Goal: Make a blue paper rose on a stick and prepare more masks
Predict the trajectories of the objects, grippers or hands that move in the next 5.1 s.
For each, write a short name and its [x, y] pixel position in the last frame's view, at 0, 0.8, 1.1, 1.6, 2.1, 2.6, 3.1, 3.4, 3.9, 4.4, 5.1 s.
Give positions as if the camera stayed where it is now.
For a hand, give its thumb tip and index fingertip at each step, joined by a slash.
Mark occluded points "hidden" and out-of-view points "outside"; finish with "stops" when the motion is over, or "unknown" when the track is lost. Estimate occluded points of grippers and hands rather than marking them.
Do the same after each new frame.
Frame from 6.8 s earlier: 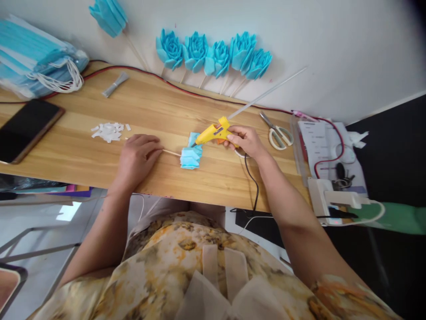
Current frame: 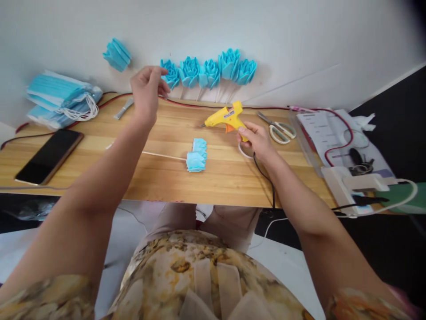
yellow hot glue gun: [226, 117] [233, 107] [235, 106] [225, 122] [220, 129] [221, 128] [223, 127] [219, 132] [228, 118] [225, 129] [225, 130]
left hand: [161, 59]/[164, 78] [182, 128]/[181, 134] [182, 132]/[181, 136] [179, 150]/[178, 147] [178, 156]/[177, 153] [177, 154]/[173, 157] stops
right hand: [236, 125]/[237, 131] [248, 108]/[245, 130] [241, 116]/[246, 130] [232, 136]/[231, 136] [227, 141]/[229, 144] [226, 141]/[230, 144] [228, 138]/[228, 141] [225, 144]/[226, 145] [231, 133]/[233, 128] [233, 138]/[232, 136] [234, 139]/[233, 139]

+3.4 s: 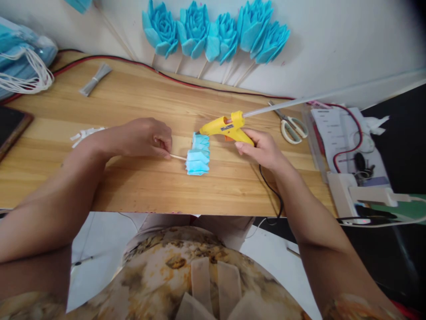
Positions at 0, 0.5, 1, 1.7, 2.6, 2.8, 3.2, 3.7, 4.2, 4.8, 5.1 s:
yellow hot glue gun: [226, 127] [241, 111] [235, 125] [234, 126] [228, 125] [228, 125] [236, 113] [241, 116] [236, 118] [235, 113] [228, 120]
right hand: [233, 144]/[232, 144] [243, 133]/[243, 124] [246, 140]/[242, 134] [245, 140]/[243, 137] [240, 140]/[236, 134] [240, 141]/[235, 133] [243, 131]/[240, 124] [252, 126]/[245, 123] [248, 127]/[245, 128] [246, 130]/[243, 121] [241, 137]/[237, 129]

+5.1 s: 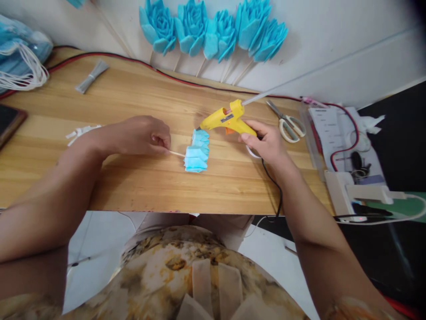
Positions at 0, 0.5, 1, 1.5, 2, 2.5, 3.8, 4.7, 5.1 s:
yellow hot glue gun: [226, 118] [227, 118] [237, 112] [229, 119] [224, 123] [231, 117] [233, 117] [229, 120] [238, 112]
right hand: [239, 135]/[235, 127] [239, 134]/[236, 124] [251, 128]/[245, 124] [244, 132]/[237, 129] [237, 136]/[232, 130] [246, 129]/[238, 126] [249, 126]/[242, 127] [243, 132]/[239, 130] [251, 126]/[244, 124]

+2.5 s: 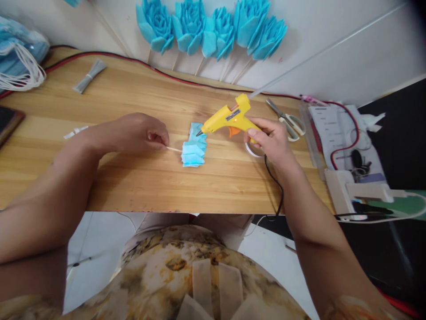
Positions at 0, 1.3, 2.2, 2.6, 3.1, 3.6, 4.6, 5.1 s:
yellow hot glue gun: [230, 116] [232, 116] [228, 119] [237, 111] [242, 108] [237, 113] [240, 109] [234, 113]
right hand: [245, 128]/[237, 125] [248, 125]/[242, 126] [242, 131]/[238, 129] [251, 125]/[243, 122] [256, 123]/[249, 119] [250, 128]/[242, 125] [254, 123]/[247, 122] [247, 126]/[244, 125]

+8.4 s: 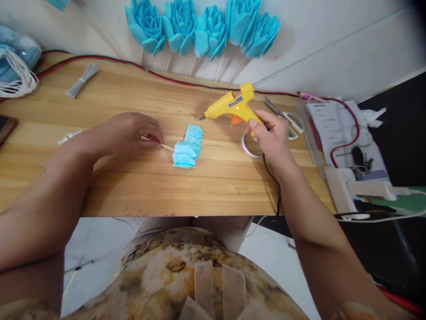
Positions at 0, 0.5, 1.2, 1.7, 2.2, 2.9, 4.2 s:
yellow hot glue gun: [233, 104] [226, 113] [231, 106] [226, 112] [226, 111] [232, 105] [233, 105]
right hand: [246, 118]/[240, 114] [238, 127]/[234, 124] [241, 123]/[239, 121] [238, 126]/[236, 124] [238, 127]/[235, 122] [246, 119]/[241, 124] [248, 119]/[244, 124]

